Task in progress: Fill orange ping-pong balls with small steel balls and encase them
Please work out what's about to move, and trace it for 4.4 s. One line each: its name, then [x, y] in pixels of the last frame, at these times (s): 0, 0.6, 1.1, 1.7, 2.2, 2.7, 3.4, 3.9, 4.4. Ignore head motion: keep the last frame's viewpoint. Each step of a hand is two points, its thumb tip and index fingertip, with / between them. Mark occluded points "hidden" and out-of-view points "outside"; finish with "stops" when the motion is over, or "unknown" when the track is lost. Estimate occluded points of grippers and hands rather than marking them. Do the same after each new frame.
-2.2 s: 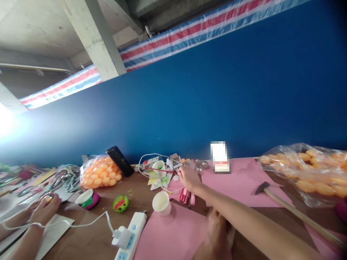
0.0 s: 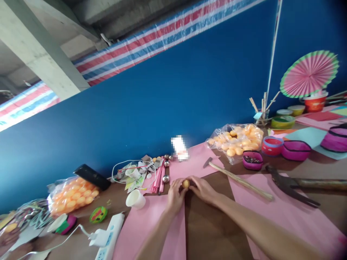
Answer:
left hand: [187, 188]/[186, 181] [175, 206]/[169, 191] [151, 238]/[142, 222] [159, 223]/[154, 208] [191, 182]/[189, 174] [186, 181]/[188, 175] [189, 182]/[187, 174] [189, 182]/[188, 175] [187, 180]/[190, 176]

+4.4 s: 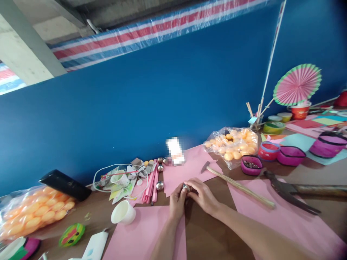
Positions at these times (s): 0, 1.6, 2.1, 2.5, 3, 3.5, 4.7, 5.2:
steel half shell: [159, 186] [159, 186] [159, 186] hidden hidden hidden [159, 179] [159, 176]
right hand: [191, 191]/[184, 183] [190, 194]/[185, 179] [180, 230]/[164, 216] unknown

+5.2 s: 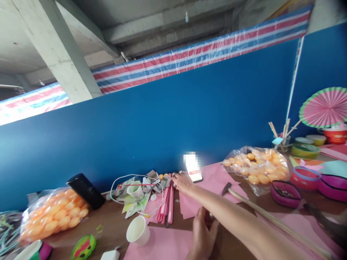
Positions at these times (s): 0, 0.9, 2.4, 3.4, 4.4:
orange ping-pong ball in a steel half shell: [212, 216] [206, 207] [203, 206] [203, 211] [204, 208]
small wooden-handled hammer: [266, 213] [266, 213] [232, 222] [230, 227] [232, 226]
left hand: [216, 221]/[214, 214] [210, 211]/[203, 199] [208, 211]/[201, 198] [208, 211]/[201, 208] [205, 210]/[200, 198]
right hand: [176, 186]/[174, 181] [255, 202]/[244, 196] [241, 237]/[238, 242] [240, 239]/[235, 242] [241, 241]/[237, 245]

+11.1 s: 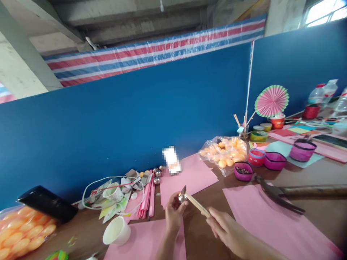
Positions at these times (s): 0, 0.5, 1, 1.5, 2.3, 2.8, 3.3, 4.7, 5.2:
orange ping-pong ball in a steel half shell: [182, 198] [179, 193] [181, 195] [180, 195] [180, 196] [179, 197] [173, 194] [176, 194] [177, 195]
small wooden-handled hammer: [203, 210] [206, 206] [206, 205] [204, 208] [203, 209] [202, 209] [216, 201] [236, 190] [236, 190]
left hand: [187, 201]/[181, 193] [182, 198]/[176, 188] [183, 199]/[178, 192] [182, 198]/[178, 191] [178, 195]/[178, 190] [175, 196]/[181, 193] [168, 194]/[177, 195] [173, 194]/[177, 193] [173, 194]/[178, 194]
right hand: [209, 218]/[207, 220] [211, 217]/[210, 221] [211, 216]/[207, 219] [208, 218]/[206, 220] [208, 216]/[206, 223] [206, 216]/[203, 219] [221, 204]/[220, 203] unknown

